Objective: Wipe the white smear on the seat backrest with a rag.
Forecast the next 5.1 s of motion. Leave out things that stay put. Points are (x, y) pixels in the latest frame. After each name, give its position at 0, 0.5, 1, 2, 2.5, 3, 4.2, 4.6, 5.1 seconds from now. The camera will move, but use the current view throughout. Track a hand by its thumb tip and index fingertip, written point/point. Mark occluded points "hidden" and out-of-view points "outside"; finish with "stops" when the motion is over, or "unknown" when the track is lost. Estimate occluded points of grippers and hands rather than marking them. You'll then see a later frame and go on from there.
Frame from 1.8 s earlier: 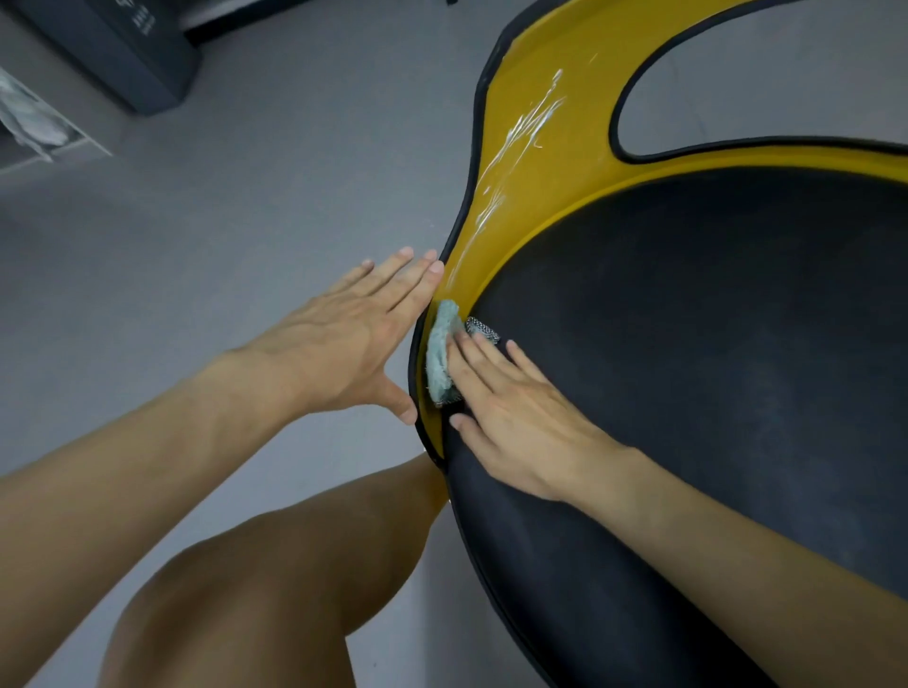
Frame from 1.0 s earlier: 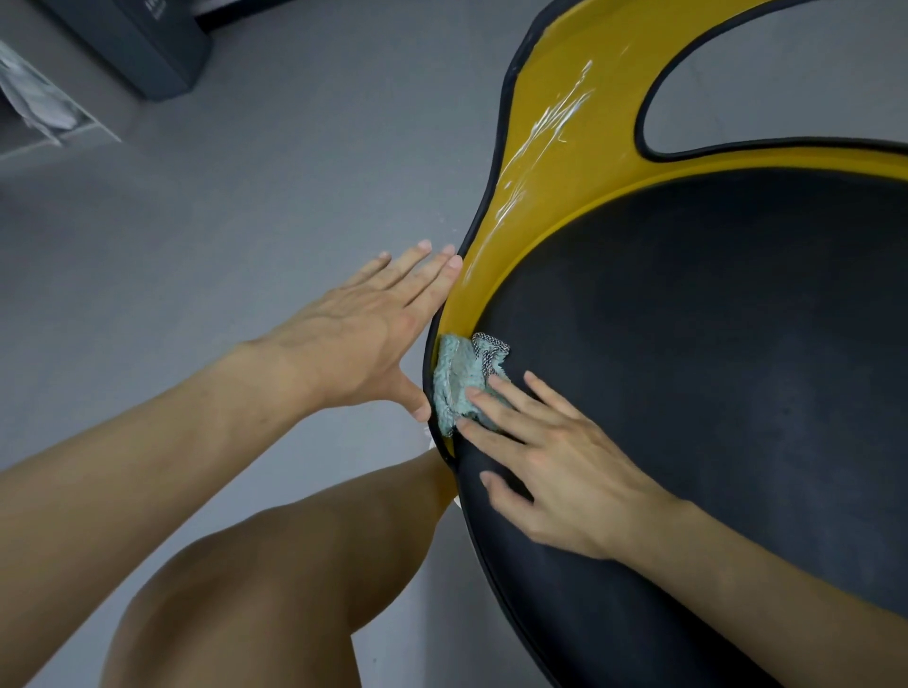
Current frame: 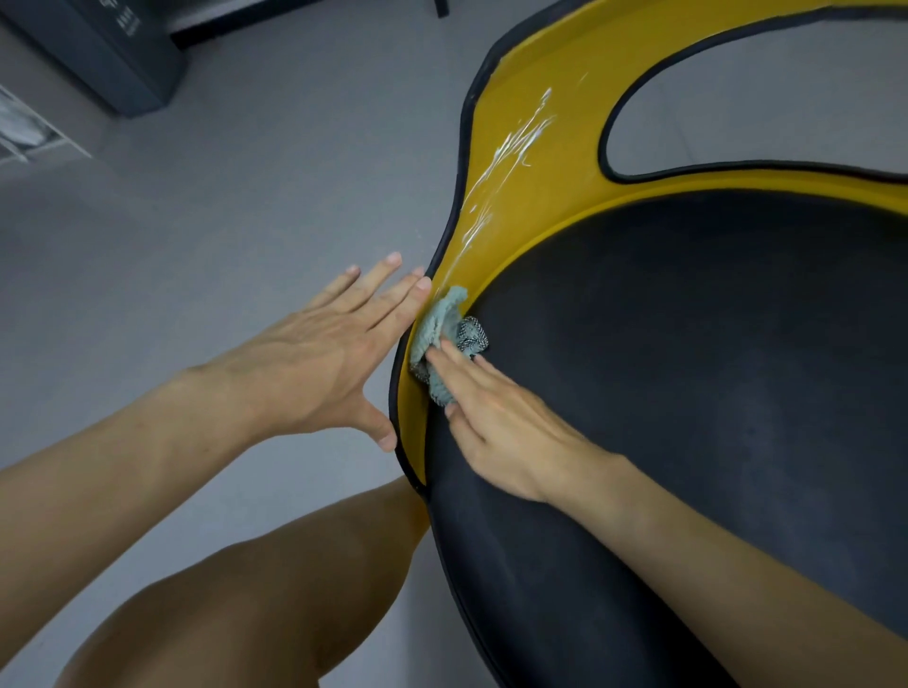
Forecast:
light green cleaning rag: (445, 339) (461, 283) (476, 272) (494, 249) (500, 248) (494, 253) (487, 238) (477, 258) (493, 215)
left hand: (416, 442)/(424, 267) (417, 442)/(426, 263) (419, 440)/(424, 257) (461, 383)/(443, 229) (475, 375)/(445, 219) (489, 369)/(445, 219) (480, 390)/(439, 224) stops
right hand: (448, 400)/(430, 334) (446, 348)/(451, 261) (470, 346)/(470, 261) (474, 313)/(485, 247) (480, 306)/(490, 237) (483, 330)/(480, 248) (499, 316)/(475, 253) (486, 328)/(473, 269) (492, 292)/(480, 222)

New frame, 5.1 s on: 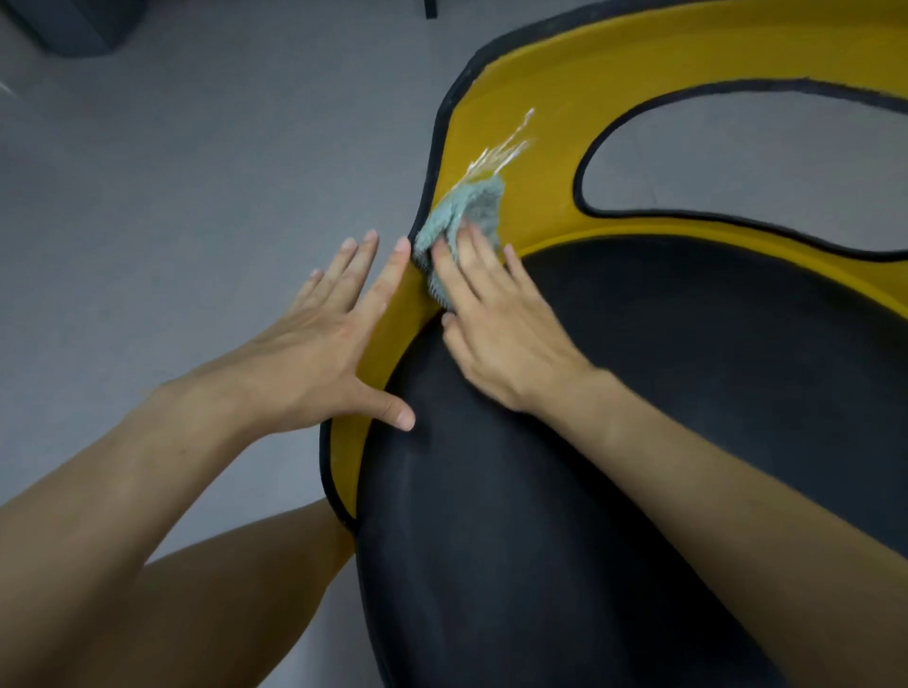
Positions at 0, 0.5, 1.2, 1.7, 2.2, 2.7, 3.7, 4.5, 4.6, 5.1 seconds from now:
light green cleaning rag: (460, 231) (462, 230) (473, 191) (479, 170) (478, 174) (482, 161) (492, 146) (482, 220) (496, 168) (503, 206)
left hand: (426, 424)/(405, 233) (435, 409)/(405, 226) (435, 394)/(406, 224) (438, 391)/(409, 222) (435, 390)/(410, 222) (444, 390)/(412, 218) (469, 330)/(415, 132) (478, 283)/(460, 47) (473, 280)/(465, 42) (483, 283)/(457, 52)
right hand: (450, 312)/(444, 236) (453, 310)/(447, 227) (465, 290)/(455, 189) (460, 279)/(462, 171) (467, 284)/(462, 175) (467, 278)/(464, 163) (492, 262)/(475, 145) (494, 300)/(470, 218) (497, 255)/(487, 158) (476, 280)/(491, 200)

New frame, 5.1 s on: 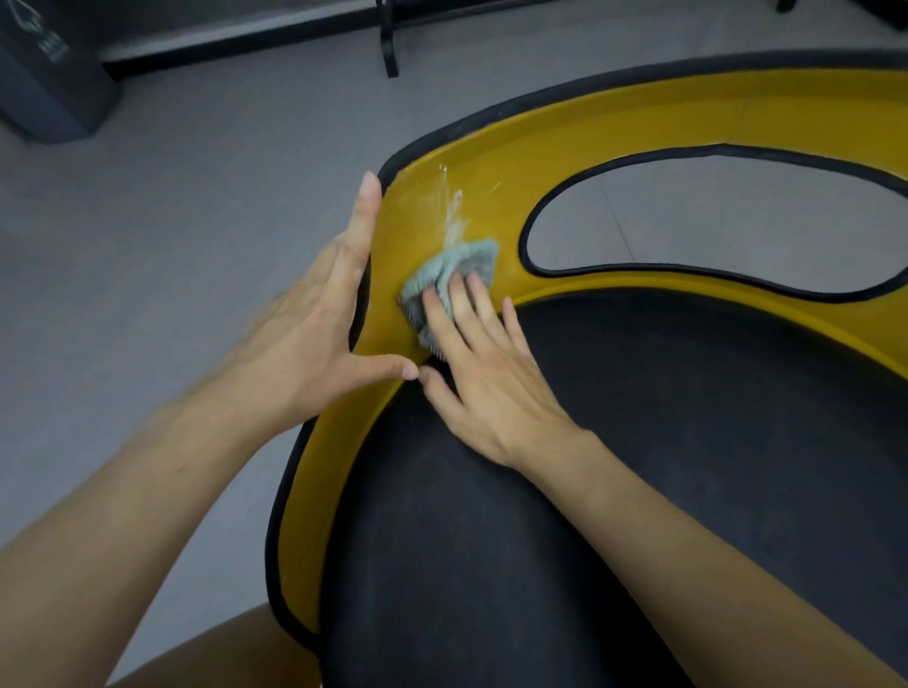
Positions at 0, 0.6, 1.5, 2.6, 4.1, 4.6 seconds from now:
light green cleaning rag: (447, 287) (458, 241) (478, 288) (487, 246) (509, 173) (506, 172)
left hand: (428, 375)/(360, 173) (425, 372)/(356, 177) (430, 362)/(357, 176) (428, 369)/(359, 173) (414, 361)/(354, 170) (415, 361)/(350, 170)
right hand: (428, 362)/(435, 282) (421, 311)/(443, 232) (427, 351)/(462, 281) (428, 326)/(475, 236) (491, 270)/(507, 151) (468, 277)/(493, 157)

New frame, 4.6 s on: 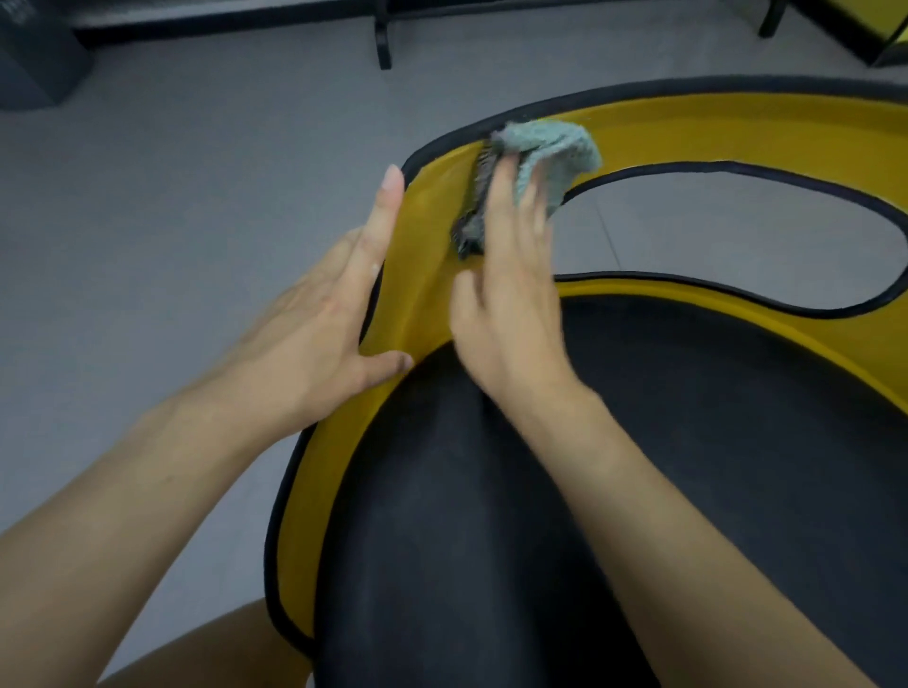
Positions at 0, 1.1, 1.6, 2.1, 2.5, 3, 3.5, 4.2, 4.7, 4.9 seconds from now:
light green cleaning rag: (525, 176) (429, 248) (426, 269) (439, 252) (493, 145) (536, 142) (457, 246) (612, 158) (718, 150) (559, 157)
left hand: (424, 361)/(377, 164) (413, 350)/(379, 163) (416, 352)/(377, 163) (417, 349)/(381, 154) (420, 349)/(377, 156) (421, 353)/(375, 164) (416, 357)/(383, 167) (495, 291)/(464, 82) (527, 268)/(495, 70) (522, 270)/(496, 72)
right hand: (479, 278)/(512, 159) (420, 340)/(410, 237) (422, 357)/(415, 259) (422, 343)/(425, 236) (473, 280)/(477, 149) (482, 266)/(526, 139) (458, 335)/(453, 233) (558, 251)/(613, 138) (659, 253)/(721, 135) (505, 272)/(538, 167)

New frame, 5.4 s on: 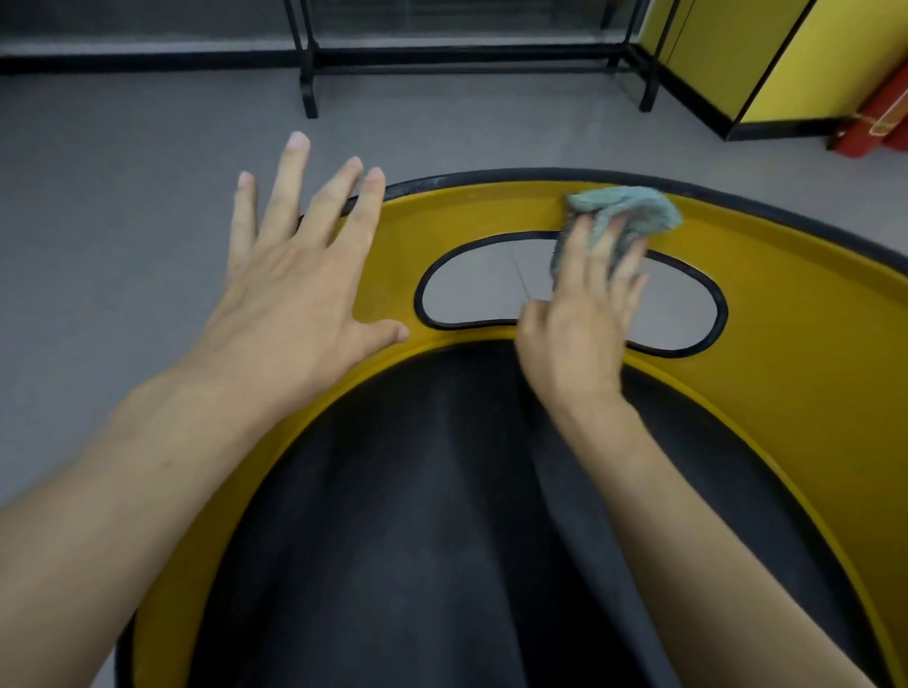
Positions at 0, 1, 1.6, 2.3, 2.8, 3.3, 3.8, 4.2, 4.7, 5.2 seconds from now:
light green cleaning rag: (613, 227) (513, 226) (560, 217) (610, 225) (655, 239) (680, 243) (736, 266) (691, 251) (819, 339) (844, 469)
left hand: (414, 321)/(368, 159) (498, 309)/(507, 223) (601, 301)/(578, 221) (630, 303)/(616, 227) (672, 326)/(662, 241) (698, 331)/(689, 242) (754, 357)/(757, 272) (710, 339)/(715, 260) (805, 425)/(831, 344) (882, 570)/(895, 476)
right hand: (543, 306)/(584, 214) (600, 285)/(552, 206) (786, 292)/(774, 175) (829, 293)/(821, 192) (863, 298)/(852, 200) (897, 334)/outside outside/(898, 233) outside outside outside

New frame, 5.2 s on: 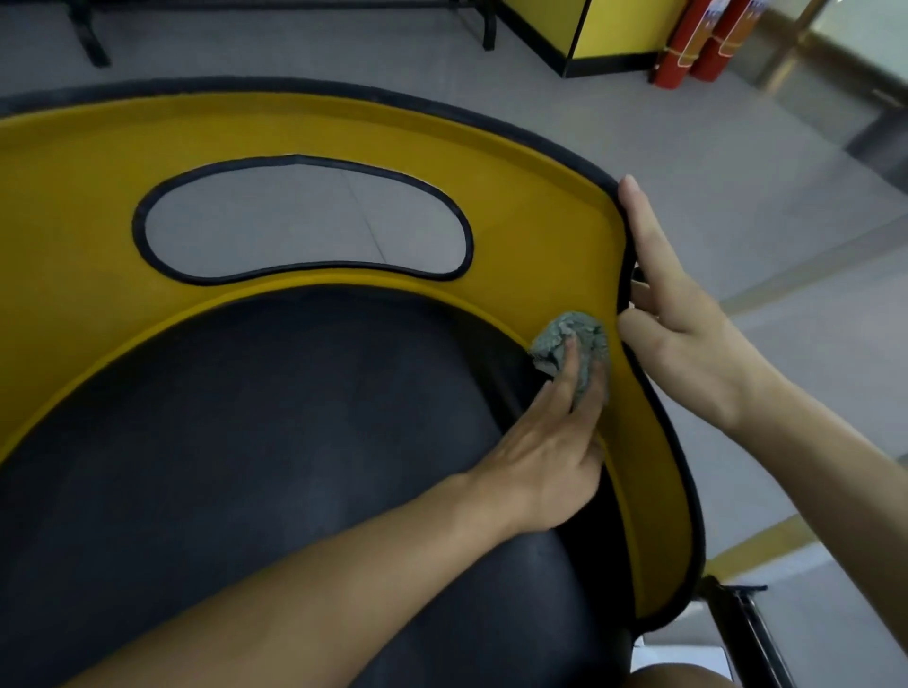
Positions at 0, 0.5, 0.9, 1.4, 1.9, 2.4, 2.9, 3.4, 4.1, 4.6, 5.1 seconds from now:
light green cleaning rag: (570, 352) (596, 405) (589, 333) (604, 409) (479, 178) (543, 237) (207, 143) (255, 132) (398, 151) outside (235, 126)
left hand: (598, 428)/(605, 349) (597, 492)/(630, 413) (600, 422)/(615, 332) (617, 479)/(616, 392) (501, 277)/(506, 176) (545, 338)/(582, 249) (266, 254)/(231, 150) (271, 238)/(272, 136) (372, 251)/(410, 168) (100, 315)/(4, 190) (242, 235)/(243, 128)
right hand: (619, 311)/(621, 183) (640, 466)/(645, 354) (679, 465)/(653, 381) (680, 468)/(667, 388) (643, 395)/(648, 310) (586, 205)/(569, 136) (513, 175)/(525, 105) (420, 134)/(395, 57) (423, 137)/(391, 63) (439, 163)/(400, 63) (416, 188)/(396, 63)

